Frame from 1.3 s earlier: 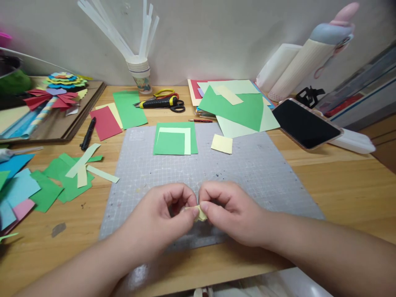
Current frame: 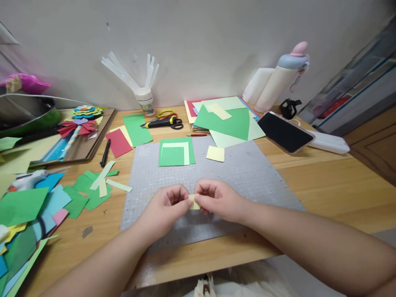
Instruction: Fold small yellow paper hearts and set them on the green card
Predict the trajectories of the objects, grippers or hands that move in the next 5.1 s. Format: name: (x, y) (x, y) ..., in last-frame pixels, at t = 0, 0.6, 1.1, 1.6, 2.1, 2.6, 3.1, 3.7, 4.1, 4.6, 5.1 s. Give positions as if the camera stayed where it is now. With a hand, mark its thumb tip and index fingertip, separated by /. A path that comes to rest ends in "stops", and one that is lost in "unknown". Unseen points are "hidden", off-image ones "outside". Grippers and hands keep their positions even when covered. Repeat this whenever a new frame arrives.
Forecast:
small yellow paper heart: (194, 202) (192, 201) (194, 203) (183, 192) (194, 195) (190, 187) (191, 190) (163, 166) (168, 160) stops
yellow paper square: (215, 153) (215, 153) (215, 153) (215, 153) (215, 153) (215, 153) (215, 153) (214, 152) (214, 155) (216, 152) (193, 179)
left hand: (195, 200)/(189, 207) (194, 198)/(186, 204) (195, 203)/(187, 208) (187, 195)/(181, 200) (193, 188)/(189, 193) (192, 189)/(184, 195) (191, 189)/(183, 197) (165, 166)/(161, 162) (165, 163)/(162, 155) (156, 164)/(154, 156) (188, 188)/(188, 185)
right hand: (192, 199)/(199, 202) (195, 192)/(201, 201) (197, 200)/(201, 203) (199, 192)/(194, 182) (193, 194)/(199, 195) (191, 189)/(199, 192) (191, 192)/(199, 197) (213, 155)/(214, 146) (215, 152)/(218, 150) (220, 147)/(223, 151) (195, 176)/(198, 177)

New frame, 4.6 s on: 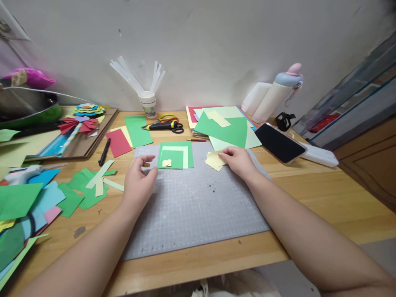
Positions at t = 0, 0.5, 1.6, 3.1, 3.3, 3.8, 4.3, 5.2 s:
yellow paper square: (215, 158) (192, 182) (187, 188) stops
left hand: (156, 166)/(155, 158) (187, 191)/(187, 189) (189, 193)/(185, 195) (189, 191)/(187, 196) (187, 190)/(185, 193) stops
right hand: (219, 154)/(222, 157) (195, 180)/(197, 181) (187, 194)/(187, 194) (190, 189)/(194, 198) stops

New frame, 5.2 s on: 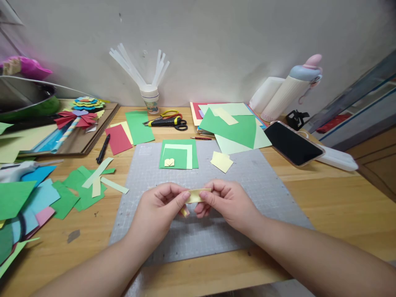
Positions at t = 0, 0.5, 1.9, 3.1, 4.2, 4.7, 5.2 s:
left hand: (192, 193)/(191, 197) (193, 194)/(189, 202) (195, 203)/(189, 213) (192, 198)/(187, 209) (195, 198)/(187, 207) (191, 193)/(181, 202) (195, 200)/(187, 206)
right hand: (198, 192)/(201, 201) (198, 194)/(201, 202) (196, 201)/(205, 201) (194, 198)/(202, 206) (197, 194)/(203, 213) (195, 193)/(200, 197) (195, 193)/(196, 204)

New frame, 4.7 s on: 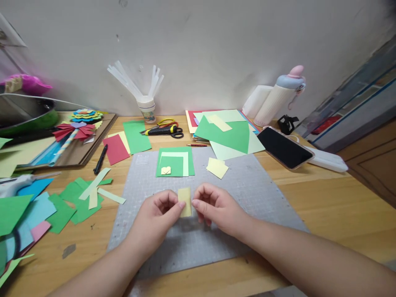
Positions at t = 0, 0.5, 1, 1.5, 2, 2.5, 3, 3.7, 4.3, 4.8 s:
yellow paper square: (184, 202) (196, 205) (196, 202) (187, 201) (188, 203) stops
left hand: (187, 202)/(177, 211) (191, 209)/(184, 215) (185, 212)/(194, 210) (184, 199)/(174, 204) (186, 203)/(177, 196) (191, 207)/(185, 214) (191, 206)/(184, 214) (189, 201)/(185, 208) (190, 202)/(184, 209) (188, 201)/(181, 211)
right hand: (190, 202)/(196, 206) (191, 202)/(192, 212) (194, 200)/(193, 210) (194, 200)/(185, 211) (190, 205)/(187, 211) (190, 206)/(192, 209) (189, 206)/(194, 212) (192, 201)/(197, 208) stops

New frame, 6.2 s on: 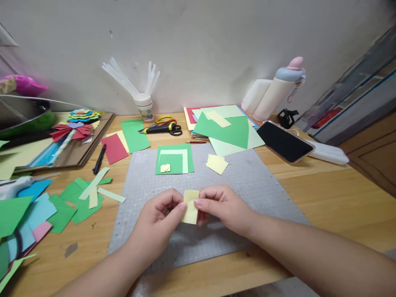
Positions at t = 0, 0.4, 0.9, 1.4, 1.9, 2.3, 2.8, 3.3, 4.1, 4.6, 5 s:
yellow paper square: (191, 206) (191, 208) (188, 202) (190, 204) (188, 203) (180, 193) (189, 202) (189, 198) (193, 202) (198, 201) (195, 200)
left hand: (188, 203)/(184, 215) (188, 203)/(184, 215) (185, 200)/(181, 213) (188, 202)/(185, 214) (186, 201)/(181, 213) (176, 191)/(171, 203) (186, 199)/(180, 211) (188, 201)/(186, 207) (186, 195)/(181, 210) (191, 203)/(185, 218) (186, 198)/(185, 197)
right hand: (192, 202)/(199, 216) (193, 201)/(201, 206) (195, 195)/(197, 209) (188, 209)/(188, 215) (187, 209)/(195, 216) (185, 225)/(194, 223) (189, 215)/(201, 219) (191, 199)/(198, 205) (194, 193)/(192, 196) (196, 189)/(189, 193) (191, 199)/(191, 203)

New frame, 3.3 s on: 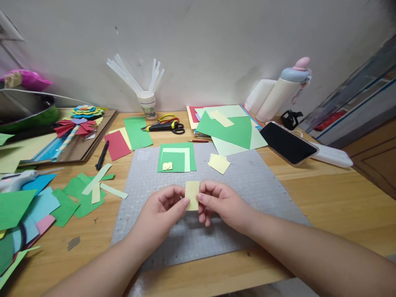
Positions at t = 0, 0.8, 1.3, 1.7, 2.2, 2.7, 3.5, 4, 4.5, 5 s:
yellow paper square: (192, 196) (195, 200) (200, 199) (197, 198) (198, 199) (196, 190) (191, 189) (193, 193) (194, 201) (197, 198)
left hand: (191, 198)/(188, 205) (188, 192)/(183, 207) (194, 201)/(187, 215) (189, 196)/(187, 195) (195, 209)/(191, 184) (188, 202)/(189, 208) (187, 200)/(183, 206) (190, 199)/(179, 195) (197, 204)/(190, 194) (195, 200)/(189, 210)
right hand: (194, 196)/(200, 203) (197, 190)/(194, 194) (198, 186)/(191, 191) (194, 197)/(192, 201) (196, 196)/(199, 198) (199, 186)/(197, 186) (197, 200)/(205, 195) (193, 201)/(195, 185) (193, 199)/(198, 206) (195, 196)/(196, 201)

